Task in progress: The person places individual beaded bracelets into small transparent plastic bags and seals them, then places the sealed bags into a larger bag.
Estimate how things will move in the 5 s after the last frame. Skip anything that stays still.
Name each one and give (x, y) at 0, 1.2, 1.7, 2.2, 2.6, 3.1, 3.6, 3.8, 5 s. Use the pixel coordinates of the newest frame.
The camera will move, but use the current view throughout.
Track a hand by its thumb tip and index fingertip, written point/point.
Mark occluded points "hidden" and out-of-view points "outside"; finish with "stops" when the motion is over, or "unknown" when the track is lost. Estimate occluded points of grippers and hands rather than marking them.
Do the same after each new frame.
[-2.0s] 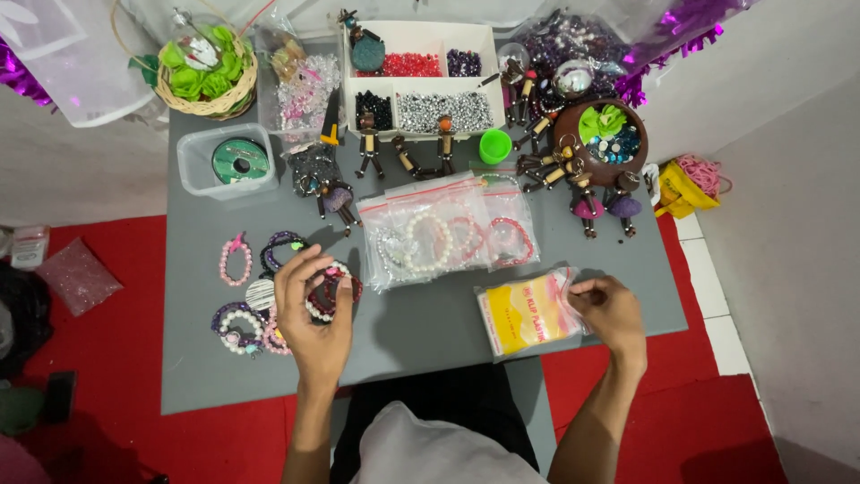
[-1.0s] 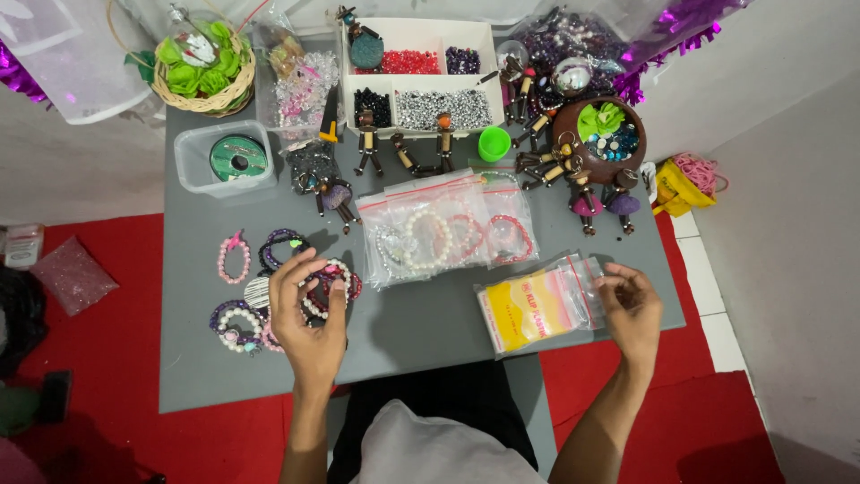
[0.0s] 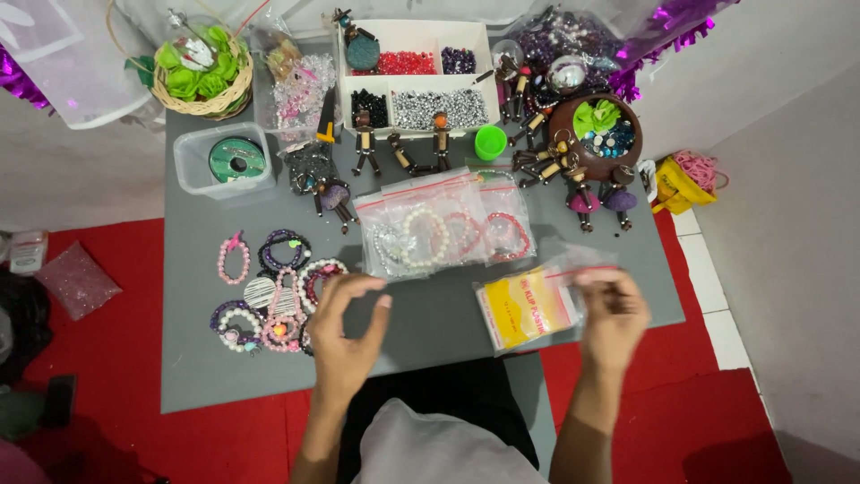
small clear zip bag: (582, 266) (471, 307) (469, 309) (455, 302) (461, 310) (466, 309) (452, 296) (458, 309) (443, 311)
left hand: (385, 297)/(384, 283) (456, 333)/(466, 327) (455, 325)/(450, 336) (458, 327)/(446, 340) (461, 326)/(445, 299) (419, 303)/(422, 295) (452, 330)/(400, 250) (480, 360)/(460, 275) (463, 333)/(447, 277)
right hand: (582, 278)/(582, 281) (465, 326)/(468, 329) (465, 323)/(466, 328) (479, 322)/(463, 320) (495, 324)/(493, 306) (494, 313)/(491, 286) (482, 310)/(481, 275) (471, 326)/(459, 291) (472, 305)/(451, 315)

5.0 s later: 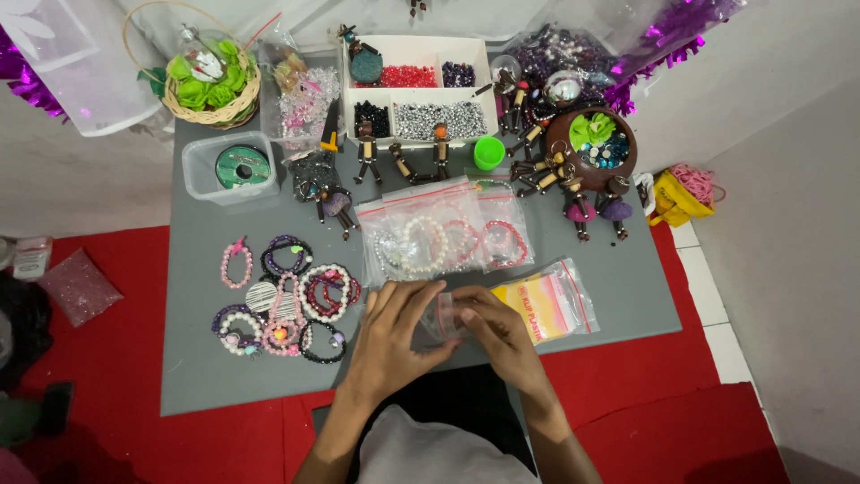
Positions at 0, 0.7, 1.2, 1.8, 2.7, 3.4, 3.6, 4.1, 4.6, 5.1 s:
small clear zip bag: (438, 316) (393, 297) (289, 257) (273, 258) (310, 267) (375, 273) (389, 268) (407, 272) (407, 270) (418, 260)
red beaded bracelet: (331, 294) (331, 294) (331, 294) (331, 294) (349, 326) (424, 248) (433, 250) (439, 253) (406, 286) (424, 284)
white pearl bracelet: (325, 293) (325, 293) (325, 293) (335, 255) (311, 268) stops
left hand: (458, 338)/(443, 283) (413, 311)/(393, 266) (319, 265)/(280, 220) (302, 267)/(260, 225) (336, 283)/(293, 227) (403, 299)/(374, 234) (416, 297)/(385, 233) (442, 290)/(408, 226) (441, 282)/(407, 230) (408, 266)/(386, 243)
right hand: (466, 310)/(446, 320) (454, 302)/(447, 285) (355, 337)/(349, 322) (364, 279)/(339, 264) (360, 319)/(362, 312) (444, 242)/(441, 224) (455, 247)/(446, 227) (455, 240)/(446, 221) (449, 248)/(433, 232) (441, 254)/(430, 246)

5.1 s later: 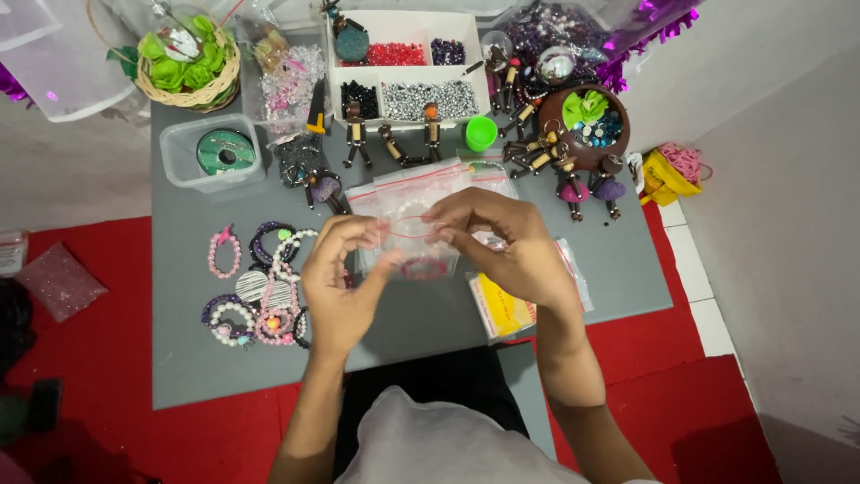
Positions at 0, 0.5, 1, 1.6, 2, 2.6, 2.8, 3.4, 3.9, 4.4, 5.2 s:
small clear zip bag: (417, 243) (412, 238) (394, 240) (419, 248) (426, 253) (421, 262) (428, 254) (427, 268) stops
red beaded bracelet: (423, 268) (408, 254) (416, 258) (424, 271) (430, 281) (427, 273) hidden hidden hidden hidden hidden
left hand: (406, 249)/(382, 227) (373, 240)/(370, 237) (411, 280)/(390, 236) (415, 281)/(419, 263) (417, 296)/(426, 277) (392, 257)/(389, 250) (395, 255)/(396, 258) (415, 264)/(408, 256) (417, 263)/(418, 267) (400, 256)/(404, 261) (398, 256)/(399, 263)
right hand: (440, 236)/(429, 228) (427, 265)/(423, 221) (419, 268)/(420, 258) (426, 257)/(427, 246) (446, 239)/(447, 232) (443, 260)/(446, 256) (437, 267)/(440, 227) (425, 263)/(429, 256) (422, 266)/(426, 260) (428, 259)/(431, 254) (439, 258)/(445, 255)

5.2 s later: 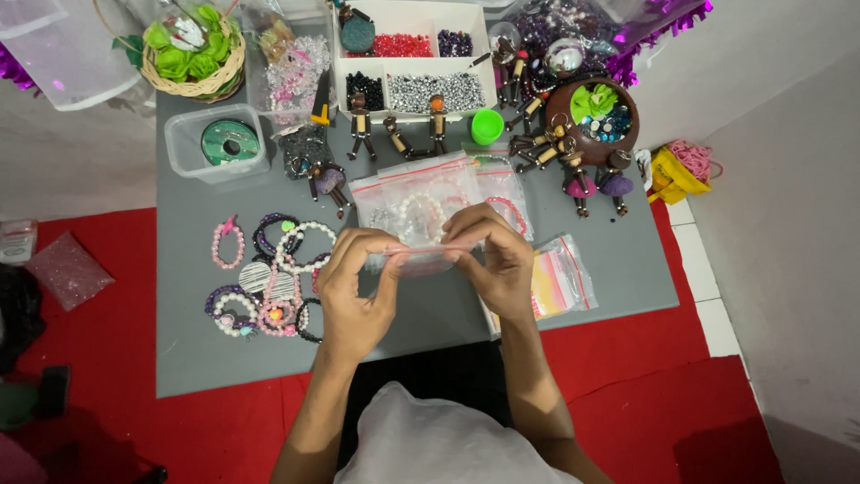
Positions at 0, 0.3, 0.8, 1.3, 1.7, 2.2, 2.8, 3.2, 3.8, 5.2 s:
pack of zip bags with yellow label: (547, 282) (547, 282) (547, 282) (547, 282) (547, 282) (547, 282) (547, 282) (547, 282) (517, 300) (455, 278)
small clear zip bag: (425, 258) (423, 257) (429, 261) (435, 266) (453, 256) (423, 203) stops
small clear zip bag: hidden hidden hidden hidden hidden hidden hidden hidden (553, 298) (495, 266)
red beaded bracelet: hidden hidden hidden hidden (442, 281) (419, 215) (424, 226) stops
left hand: (400, 247)/(402, 253) (398, 248)/(399, 254) (410, 253)/(411, 257) (415, 259)/(414, 263) (432, 289)/(442, 272) (417, 229)/(397, 224) (422, 248)/(403, 222) (433, 252)/(404, 222) (520, 354)/(500, 262) (443, 311)/(447, 232)
right hand: (443, 249)/(448, 246) (458, 245)/(457, 244) (435, 252)/(438, 250) (428, 262)/(434, 258) (477, 227)/(475, 232) (526, 211)/(538, 198) (578, 257)/(589, 250) (576, 276)/(582, 273) (569, 306)/(571, 301) (512, 265)/(509, 261)

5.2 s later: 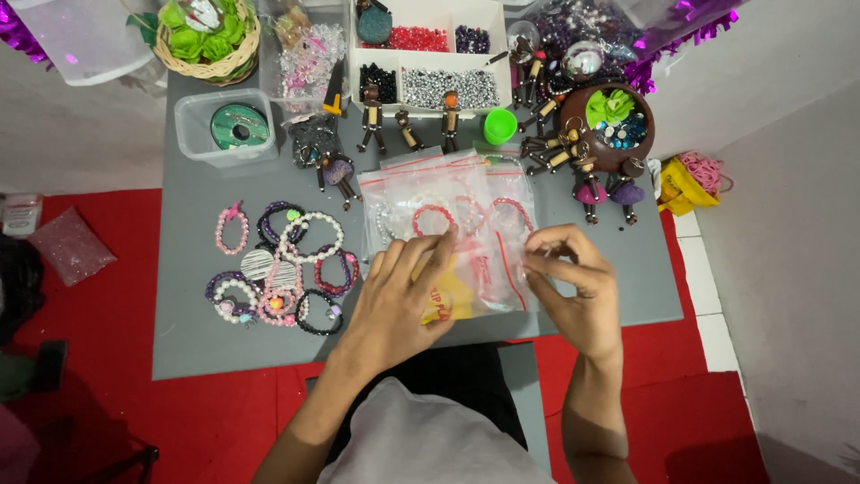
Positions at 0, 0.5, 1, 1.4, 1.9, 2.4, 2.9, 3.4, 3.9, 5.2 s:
pack of zip bags with yellow label: (464, 280) (484, 308) (485, 296) (489, 297) (489, 297) (506, 295) (579, 289) stops
small clear zip bag: (503, 269) (634, 230) (587, 233) (500, 260) (473, 274) (336, 234) (327, 233) (410, 239) (419, 232) (444, 236)
left hand: (447, 311)/(457, 232) (467, 340)/(478, 285) (483, 313)/(500, 279) (492, 317)/(473, 296) (446, 294)/(451, 284) (310, 267)/(309, 266) (306, 265)/(300, 266) (389, 267)/(385, 268) (424, 272)/(409, 262) (457, 278)/(445, 263)
right hand: (520, 269)/(517, 265) (692, 249)/(699, 247) (615, 260)/(620, 247) (518, 285)/(520, 296) (462, 328)/(469, 314) (469, 328)/(454, 322) (538, 299)/(529, 285) (416, 293)/(418, 268) (416, 275)/(421, 273) (437, 257)/(439, 236)

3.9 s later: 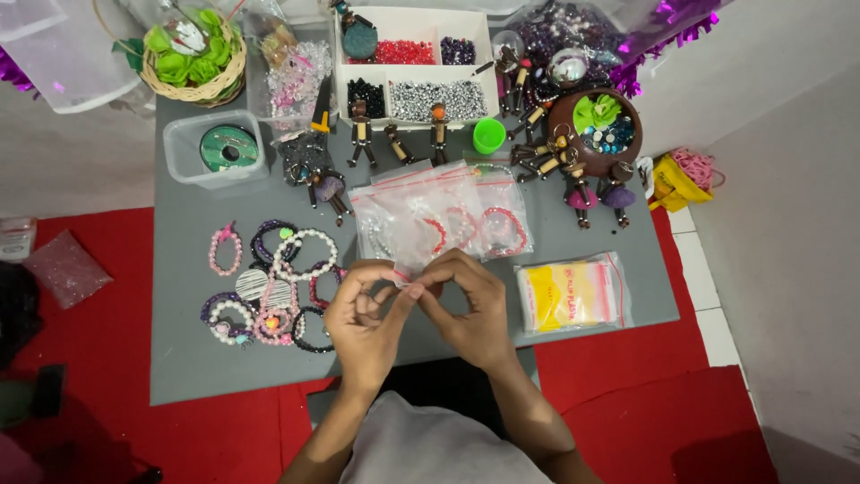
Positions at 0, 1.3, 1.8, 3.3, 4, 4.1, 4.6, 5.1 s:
small clear zip bag: (410, 245) (434, 249) (447, 248) (421, 271) (308, 248) (300, 248) (287, 249) (266, 245)
black beaded bracelet with charm: (313, 329) (313, 329) (313, 329) (313, 329) (313, 329) (313, 329) (319, 296) (337, 280)
left hand: (416, 284)/(401, 275) (448, 290)/(435, 277) (389, 261)/(387, 258) (446, 289)/(427, 237) (342, 258)/(287, 216) (335, 258)/(276, 218) (322, 256)/(262, 219) (284, 253)/(227, 223)
right hand: (408, 287)/(412, 285) (429, 269)/(429, 248) (461, 276)/(463, 233) (455, 270)/(452, 257) (324, 353)/(318, 309) (310, 354)/(303, 303) (327, 287)/(319, 279) (341, 263)/(321, 255)

